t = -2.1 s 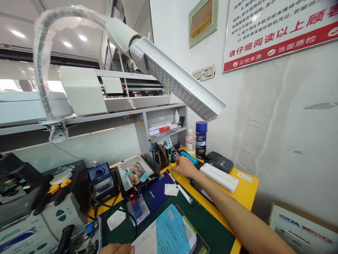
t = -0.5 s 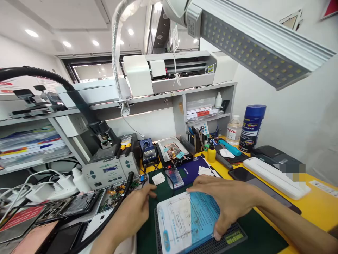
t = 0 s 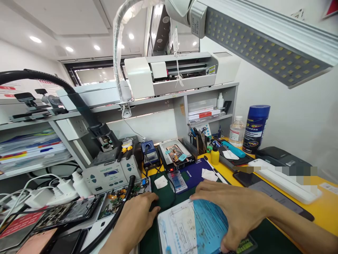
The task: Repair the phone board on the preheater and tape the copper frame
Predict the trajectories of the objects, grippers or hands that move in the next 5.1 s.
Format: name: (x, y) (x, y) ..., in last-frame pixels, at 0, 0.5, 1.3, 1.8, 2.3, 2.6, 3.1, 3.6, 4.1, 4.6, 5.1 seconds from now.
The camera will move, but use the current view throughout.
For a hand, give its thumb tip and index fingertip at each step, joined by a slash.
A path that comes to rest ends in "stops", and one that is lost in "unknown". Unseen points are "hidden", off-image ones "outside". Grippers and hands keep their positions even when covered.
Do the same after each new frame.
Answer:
thin black blade tool: hidden hidden hidden hidden (168, 179) (166, 181) (167, 182) (165, 182) (164, 180) (167, 178) (162, 184)
left hand: (156, 206)/(159, 202) (155, 207)/(157, 210) (156, 204)/(155, 212) (156, 205)/(155, 211) (152, 204)/(154, 206) (135, 194)/(139, 198) (143, 200)/(146, 205) stops
right hand: (230, 248)/(191, 201) (230, 253)/(191, 200) (172, 181)/(178, 179) (175, 189)/(177, 182) (174, 190)/(174, 194) (173, 193)/(173, 196) (171, 200)/(171, 198) (168, 197)/(169, 198) (166, 188)/(172, 191) (169, 182)/(172, 186) (163, 196)/(167, 197)

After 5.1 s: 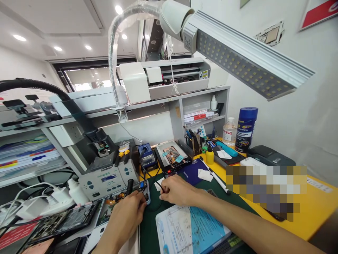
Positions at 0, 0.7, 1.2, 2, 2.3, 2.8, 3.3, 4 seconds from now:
thin black blade tool: (160, 186) (158, 189) (157, 195) (159, 189) (159, 190) hidden hidden (184, 157)
left hand: (142, 202)/(145, 207) (141, 202)/(145, 207) (139, 200)/(144, 203) (139, 240)/(146, 227) outside/(144, 234) outside/(141, 236) outside/(143, 236) (144, 192)/(142, 196)
right hand: (162, 198)/(165, 198) (163, 207)/(164, 204) (159, 205)/(161, 205) (161, 200)/(165, 203) (162, 201)/(167, 204) (165, 201)/(166, 205) (170, 181)/(170, 186) (188, 154)/(189, 157)

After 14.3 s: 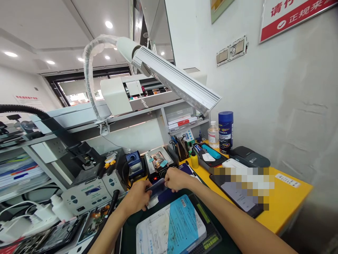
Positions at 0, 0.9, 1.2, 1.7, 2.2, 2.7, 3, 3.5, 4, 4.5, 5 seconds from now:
small clear plastic case: (157, 188) (158, 179) (158, 180) (155, 176) (169, 162) (161, 174) (157, 179) (157, 174) (165, 163) (168, 158) (159, 189)
left hand: (152, 193)/(154, 193) (162, 188)/(155, 178) (163, 184)/(160, 178) (161, 181)/(157, 181) (146, 206)/(158, 200) (151, 192)/(151, 185) (158, 182)/(156, 188) (153, 181)/(155, 184) (165, 200)/(162, 192) (160, 200)/(159, 195) (153, 199)/(152, 192)
right hand: (168, 185)/(170, 190) (162, 172)/(162, 174) (162, 173)/(163, 174) (154, 175)/(158, 177) (167, 164)/(165, 162) (161, 178)/(167, 175) (156, 184)/(161, 183) (164, 174)/(164, 175) (171, 162)/(171, 163) (174, 158)/(175, 158) (164, 186)/(164, 184)

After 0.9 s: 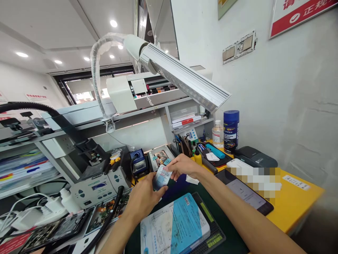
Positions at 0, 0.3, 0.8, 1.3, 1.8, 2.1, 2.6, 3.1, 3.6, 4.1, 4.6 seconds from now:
small clear plastic case: (162, 177) (162, 177) (159, 174) (172, 160) (165, 172) (161, 177) (161, 172) (169, 161) (172, 156) (162, 186) (162, 188)
left hand: (165, 185)/(159, 175) (167, 182)/(164, 176) (165, 179)/(161, 178) (150, 202)/(161, 197) (154, 189)/(155, 183) (162, 180)/(160, 185) (157, 179)/(159, 181) (168, 198)/(166, 189) (163, 197)/(163, 193) (157, 196)/(155, 190) (154, 197)/(157, 185)
right hand: (166, 170)/(166, 172) (165, 170)/(167, 172) (158, 173)/(162, 174) (171, 162)/(169, 161) (165, 176)/(171, 173) (160, 182)/(165, 181) (167, 172)/(168, 173) (175, 161)/(175, 162) (178, 156)/(179, 156) (167, 184)/(168, 182) unknown

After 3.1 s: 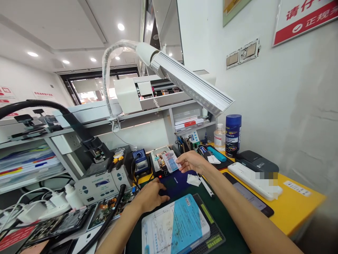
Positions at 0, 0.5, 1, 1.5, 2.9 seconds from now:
small clear plastic case: (171, 162) (174, 157) (164, 186) stops
left hand: (169, 197)/(167, 190) (165, 197)/(164, 193) (158, 195)/(156, 189) (156, 196)/(158, 185) (161, 194)/(163, 188)
right hand: (177, 162)/(177, 162) (180, 157)/(181, 157) (168, 184)/(169, 182) unknown

